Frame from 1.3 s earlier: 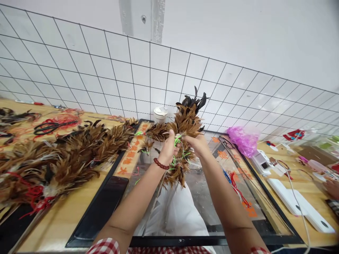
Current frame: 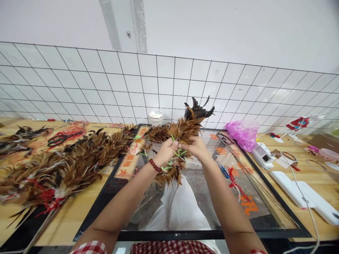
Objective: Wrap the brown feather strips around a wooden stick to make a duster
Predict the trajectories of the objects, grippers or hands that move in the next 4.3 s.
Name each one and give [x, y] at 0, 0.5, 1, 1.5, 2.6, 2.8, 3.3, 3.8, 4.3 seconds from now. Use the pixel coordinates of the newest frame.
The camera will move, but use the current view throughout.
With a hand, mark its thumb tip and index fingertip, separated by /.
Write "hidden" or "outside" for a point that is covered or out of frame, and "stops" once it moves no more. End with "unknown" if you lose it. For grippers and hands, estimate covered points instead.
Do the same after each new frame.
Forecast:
feather duster on wooden stick: [184, 131] [177, 128] [178, 136] [182, 155] [174, 124] [166, 118] [150, 124] [154, 128] [174, 125]
brown feather strip with green cord: [171, 168] [169, 170] [169, 170] [169, 170] [169, 170] [169, 170] [169, 164] [169, 158] [169, 152]
white binding string: hidden [197, 171] [201, 171] [205, 170] [208, 158] [197, 155] [163, 149] [163, 149] hidden
left hand: [181, 142]/[177, 146] [171, 140]/[168, 142] [171, 148]/[170, 149] [172, 156]/[175, 154] [166, 134]/[161, 137] [161, 131]/[159, 134] [147, 140]/[148, 143] [153, 140]/[154, 145] [173, 134]/[170, 139]
right hand: [181, 146]/[181, 142] [180, 147]/[178, 151] [184, 146]/[182, 147] [182, 141]/[179, 142] [198, 155]/[199, 159] [202, 159]/[202, 162] [175, 149]/[177, 151] unknown

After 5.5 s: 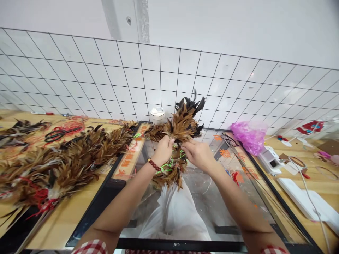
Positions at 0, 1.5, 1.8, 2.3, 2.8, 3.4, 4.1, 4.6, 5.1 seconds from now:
feather duster on wooden stick: [180, 128] [187, 160] [175, 130] [166, 119] [159, 125] [166, 126] [159, 124] [161, 125] [174, 126]
white binding string: [204, 183] [202, 162] [212, 151] [206, 148] [194, 163] [170, 152] stops
left hand: [173, 140]/[171, 145] [172, 158]/[172, 159] [159, 136]/[155, 139] [158, 132]/[157, 134] [154, 140]/[152, 142] [163, 139]/[161, 143] [157, 137]/[157, 139] [159, 138]/[160, 140] [167, 140]/[167, 144]
right hand: [184, 147]/[183, 149] [195, 145]/[195, 147] [219, 152]/[218, 157] [240, 161]/[236, 163] [224, 180]/[226, 187] [177, 161]/[177, 161] [175, 165]/[174, 166] [174, 165]/[170, 164] [170, 139]/[170, 141]

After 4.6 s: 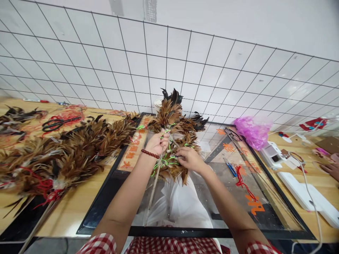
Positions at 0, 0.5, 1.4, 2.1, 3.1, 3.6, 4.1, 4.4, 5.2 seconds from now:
feather duster on wooden stick: [167, 116] [181, 118] [182, 120] [200, 146] [198, 138] [207, 117] [200, 133] [187, 132] [170, 134]
brown feather strip with green cord: [173, 161] [177, 158] [179, 161] [178, 169] [178, 169] [178, 169] [178, 169] [178, 169] [180, 160]
white binding string: [176, 145] [176, 145] [176, 145] [189, 141] [200, 158] [207, 170] [204, 169] [202, 168] [200, 166]
left hand: [164, 130]/[166, 132] [174, 133]/[174, 137] [180, 133]/[174, 138] [192, 151]/[191, 152] [176, 146]/[171, 147] [197, 132]/[194, 140] [191, 146]/[191, 153] [181, 146]/[186, 149] [168, 148]/[172, 150]
right hand: [179, 158]/[175, 156] [178, 132]/[177, 134] [183, 134]/[184, 130] [195, 135]/[192, 138] [214, 148]/[213, 152] [198, 150]/[190, 148] [207, 149]/[204, 153] [203, 156]/[200, 160] [191, 141]/[187, 142]

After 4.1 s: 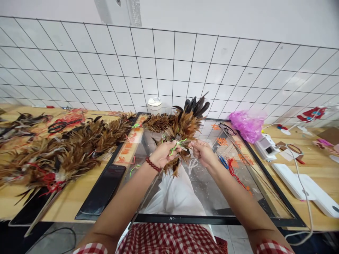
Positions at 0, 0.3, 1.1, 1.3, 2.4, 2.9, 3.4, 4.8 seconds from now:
feather duster on wooden stick: [185, 127] [174, 127] [158, 130] [162, 129] [175, 128] [176, 127] [180, 128] [197, 153]
brown feather strip with green cord: [171, 162] [171, 162] [171, 154] [173, 150] [174, 159] [174, 158] stops
white binding string: [192, 161] [190, 161] [189, 160] [189, 160] hidden hidden hidden [183, 146]
left hand: [178, 140]/[178, 146] [170, 140]/[173, 143] [157, 144]/[160, 145] [161, 143]/[164, 144] [175, 140]/[176, 146] [176, 140]/[174, 147] [179, 142]/[177, 148] [189, 157]/[189, 158]
right hand: [191, 141]/[190, 146] [188, 148]/[187, 153] [182, 137]/[179, 138] [188, 137]/[185, 137] [177, 143]/[176, 143] [177, 140]/[181, 136] [178, 140]/[179, 141] [183, 140]/[182, 141]

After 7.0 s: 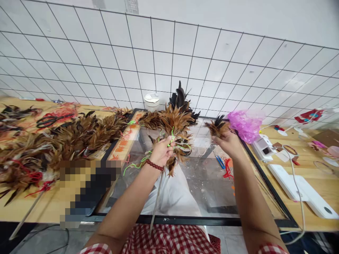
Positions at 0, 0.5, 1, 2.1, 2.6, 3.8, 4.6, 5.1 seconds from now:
feather duster on wooden stick: [175, 122] [181, 125] [181, 124] [201, 161] [202, 139] [170, 122] [174, 125] [173, 125]
brown feather strip with green cord: [172, 152] [172, 152] [172, 152] [172, 152] [172, 152] [174, 144] [159, 150] [158, 150]
small brown feather tuft: [218, 128] [187, 135] [187, 132] hidden hidden hidden hidden hidden
left hand: [171, 137]/[175, 139] [177, 138]/[176, 141] [180, 138]/[176, 144] [191, 167]/[195, 165] [184, 151]/[179, 154] [168, 138]/[170, 140] [177, 140]/[176, 145] [177, 142]/[173, 146]
right hand: [212, 138]/[212, 139] [178, 139]/[180, 137] [179, 137]/[183, 133] [187, 145]/[185, 149] unknown

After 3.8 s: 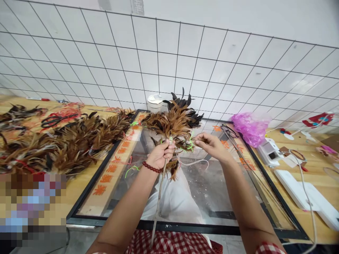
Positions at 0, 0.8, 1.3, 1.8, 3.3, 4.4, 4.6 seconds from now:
feather duster on wooden stick: [174, 125] [178, 127] [177, 128] [179, 127] [194, 152] [187, 118] [187, 113]
brown feather strip with green cord: [179, 148] [162, 154] [161, 154] [163, 154] [172, 161] stops
white binding string: [192, 163] [192, 163] [192, 163] [192, 163] [182, 146] [190, 156] [191, 154]
left hand: [171, 141]/[174, 143] [181, 143]/[179, 149] [180, 145]/[176, 150] [177, 146]/[176, 150] [186, 162]/[187, 158] [177, 135]/[178, 138] [177, 131]/[183, 133]
right hand: [195, 143]/[193, 143] [178, 142]/[176, 144] [185, 141]/[188, 142] [180, 144]/[183, 145] [182, 146]/[183, 148] [192, 136]/[190, 142] [193, 136]/[191, 140]

